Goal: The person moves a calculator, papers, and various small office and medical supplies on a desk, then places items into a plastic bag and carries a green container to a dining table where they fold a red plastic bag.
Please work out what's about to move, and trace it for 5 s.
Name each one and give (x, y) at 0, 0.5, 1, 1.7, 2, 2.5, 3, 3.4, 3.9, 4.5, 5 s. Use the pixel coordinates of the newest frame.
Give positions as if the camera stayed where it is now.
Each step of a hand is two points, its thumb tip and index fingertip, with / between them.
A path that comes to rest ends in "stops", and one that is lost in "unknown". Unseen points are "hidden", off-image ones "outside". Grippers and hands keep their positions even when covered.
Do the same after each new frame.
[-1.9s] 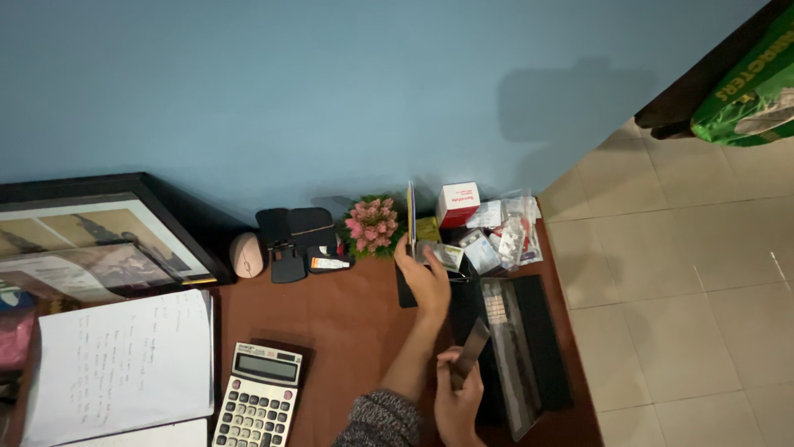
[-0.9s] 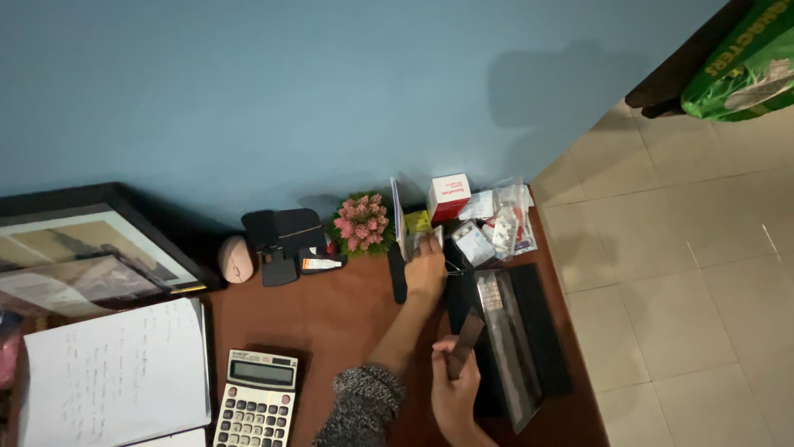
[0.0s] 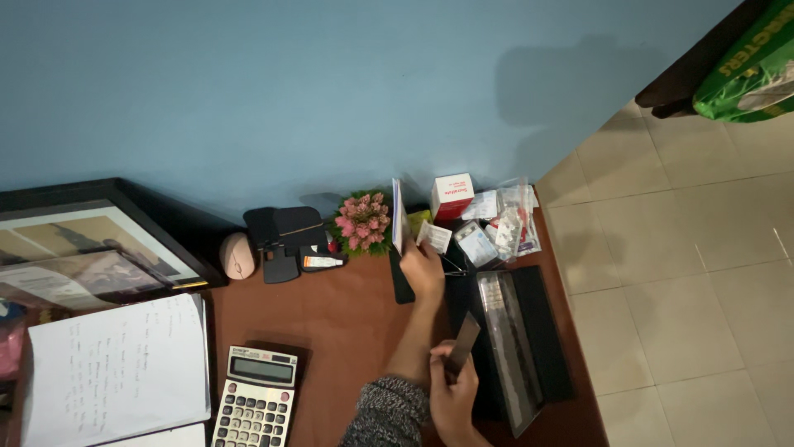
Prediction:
steel ruler: (463, 344) (466, 348) (463, 347) (461, 330) (415, 299) (382, 301) (374, 323) stops
small pale pill blister packs: (433, 237) (423, 228) (437, 221) (427, 233) stops
bunch of silver blister packs: (475, 245) (475, 245) (475, 245) (475, 245) (475, 245) (475, 245) (475, 245) (471, 241) (481, 236) (498, 234) (477, 237)
clear zip bag of pills: (512, 215) (512, 215) (512, 215) (512, 215) (512, 215) (512, 215) (512, 215) (512, 215) (507, 203) (512, 200) (486, 220)
left hand: (424, 241)/(418, 237) (436, 244)/(434, 239) (436, 244)/(425, 214) (409, 336)/(414, 322) (409, 383)/(403, 359) (396, 384)/(370, 362) (458, 295)/(454, 282) (474, 251)/(456, 230) (491, 249)/(461, 233) (503, 249)/(498, 219) (490, 252)/(475, 226)
right hand: (434, 356)/(434, 353) (438, 357)/(439, 354) (438, 357)/(437, 357) (451, 335)/(441, 331) (404, 345)/(404, 325) (503, 423)/(498, 411) (499, 248)/(503, 238) (474, 235)/(481, 234) (491, 208)/(506, 208) (522, 190)/(523, 186) (511, 232)/(537, 213)

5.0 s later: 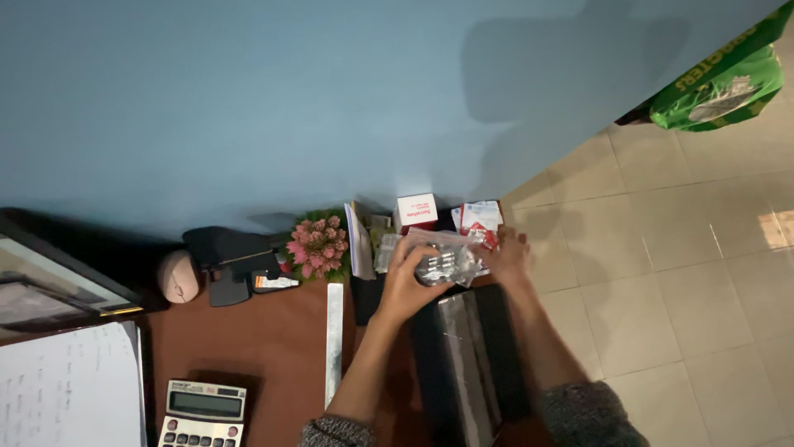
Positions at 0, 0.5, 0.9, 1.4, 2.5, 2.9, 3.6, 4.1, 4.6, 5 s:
bunch of silver blister packs: (439, 267) (472, 254) (476, 241) (531, 235) (473, 228) (452, 235) stops
clear zip bag of pills: (449, 247) (476, 233) (489, 216) (480, 215) (465, 215) stops
red and white medicine strips: hidden hidden hidden (477, 258) (477, 258) (477, 258) (483, 253) (494, 231) (482, 230) (488, 237)
left hand: (452, 283)/(437, 255) (475, 274)/(470, 235) (486, 271)/(463, 203) (460, 214)/(459, 207) (446, 231)/(452, 205) (437, 259)/(436, 250) (462, 273)/(454, 268) (463, 269)/(458, 257) (472, 267)/(469, 248) (442, 272)/(441, 260)
right hand: (475, 250)/(502, 231) (504, 259)/(500, 230) (468, 270)/(479, 223) (530, 256)/(540, 224) (463, 240)/(489, 198) (447, 245)/(475, 208) (478, 263)/(496, 251) (499, 231)/(507, 221) (496, 230)/(501, 224) (507, 239)/(506, 236)

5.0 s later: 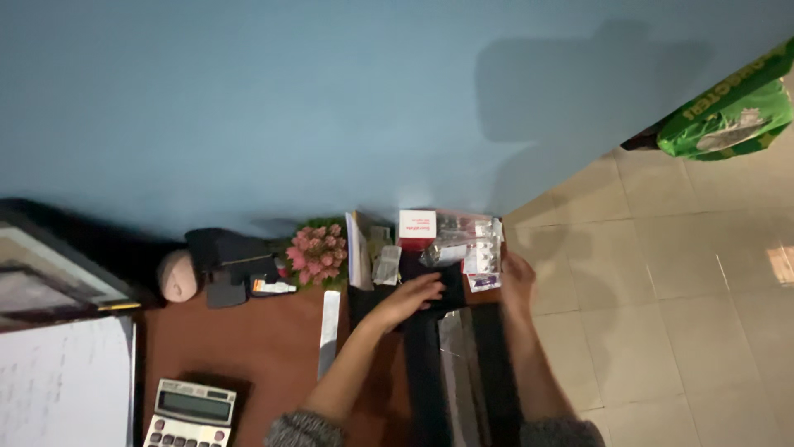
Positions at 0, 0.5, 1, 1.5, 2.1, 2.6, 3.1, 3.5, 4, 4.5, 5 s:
white desk calculator: (191, 416) (191, 416) (191, 416) (191, 416) (197, 430) (236, 378) outside outside outside outside outside
steel ruler: (329, 337) (314, 367) (325, 387) (338, 397) (308, 387) (254, 376) (236, 374) outside outside outside outside
left hand: (436, 286)/(437, 274) (325, 435)/(322, 421) outside outside outside (200, 437)/(196, 437) outside outside outside outside outside
right hand: (504, 257)/(504, 253) (414, 374)/(412, 364) (334, 384)/(336, 381) (351, 408)/(346, 381) (332, 394)/(320, 375) (285, 372)/(265, 354) (269, 362)/(251, 351) outside (263, 423)/(266, 415) outside outside

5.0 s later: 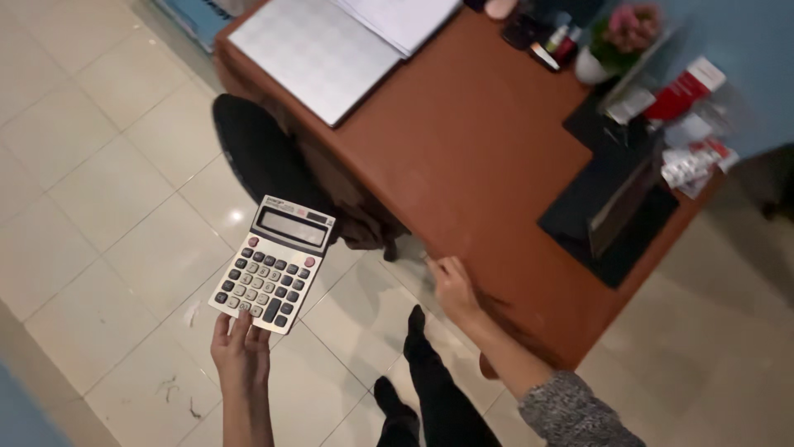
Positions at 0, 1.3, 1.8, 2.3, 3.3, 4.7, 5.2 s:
white desk calculator: (273, 263) (546, 147) (554, 150) (554, 150) (554, 150) hidden hidden
steel ruler: (478, 296) (516, 259) (502, 219) (549, 111) (492, 125) hidden hidden
left hand: (243, 313)/(237, 300) (525, 175)/(515, 158) (516, 177)/(518, 188) (439, 135)/(447, 142) (218, 179)/(231, 174) outside outside
right hand: (442, 266)/(434, 259) (475, 261)/(473, 248) (490, 242)/(494, 243) (541, 148)/(559, 147) (347, 151)/(345, 151) outside outside

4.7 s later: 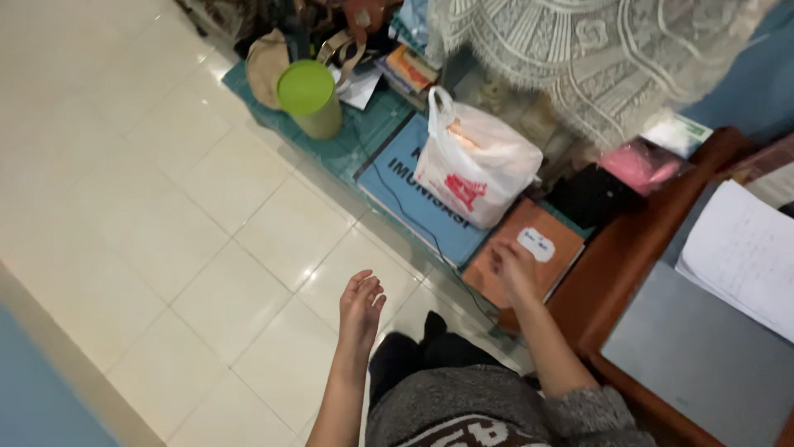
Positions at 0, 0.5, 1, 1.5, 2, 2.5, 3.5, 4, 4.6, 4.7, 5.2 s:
white plastic bag with red logo: (475, 161) (475, 161) (471, 168) (464, 179) (478, 177) (464, 195) (462, 166) (437, 152) (454, 168) (455, 168) (460, 170)
clear packet of white and blue medical supplies: hidden hidden hidden (470, 177) (470, 177) (453, 188) (469, 147) (490, 155) (490, 178) (500, 169) (533, 175)
left hand: (373, 281)/(369, 271) (419, 131)/(413, 118) (432, 154)/(433, 151) (426, 124)/(428, 132) (435, 128)/(443, 136) (435, 116)/(443, 117) (428, 112)/(437, 122) (432, 121)/(435, 131) stops
right hand: (498, 245)/(494, 244) (448, 198)/(455, 178) (461, 156)/(460, 151) (498, 193)/(499, 191) (545, 176)/(564, 174) (463, 215)/(477, 194) (464, 170)/(492, 151) (497, 173)/(516, 175) (507, 189)/(481, 181) (506, 180)/(476, 164) (531, 190)/(502, 168)

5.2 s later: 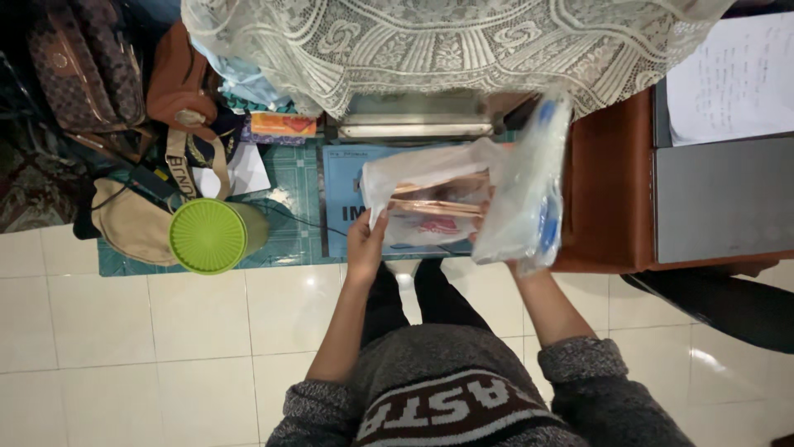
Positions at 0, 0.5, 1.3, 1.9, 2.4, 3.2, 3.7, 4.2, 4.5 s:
white plastic bag with red logo: (428, 196) (390, 201) (403, 211) (439, 178) (437, 185) (441, 251) (454, 263) (449, 229) (446, 227)
clear packet of white and blue medical supplies: (526, 186) (481, 173) (445, 165) (430, 206) (434, 209) hidden hidden hidden hidden
left hand: (385, 214)/(392, 207) (372, 211)/(386, 201) (367, 192)/(370, 202) (383, 187)/(386, 188) (382, 205)/(383, 214) (460, 210)/(478, 221) (468, 256)/(474, 243) (451, 216)/(455, 212) (465, 223)/(459, 213)
right hand: (530, 196)/(485, 192) (496, 199)/(494, 179) (456, 197)/(456, 182) (452, 222)/(439, 186) (463, 217)/(467, 192) (486, 243)/(490, 239) (472, 215)/(469, 224) (457, 215)/(454, 209) (461, 210)/(454, 213)

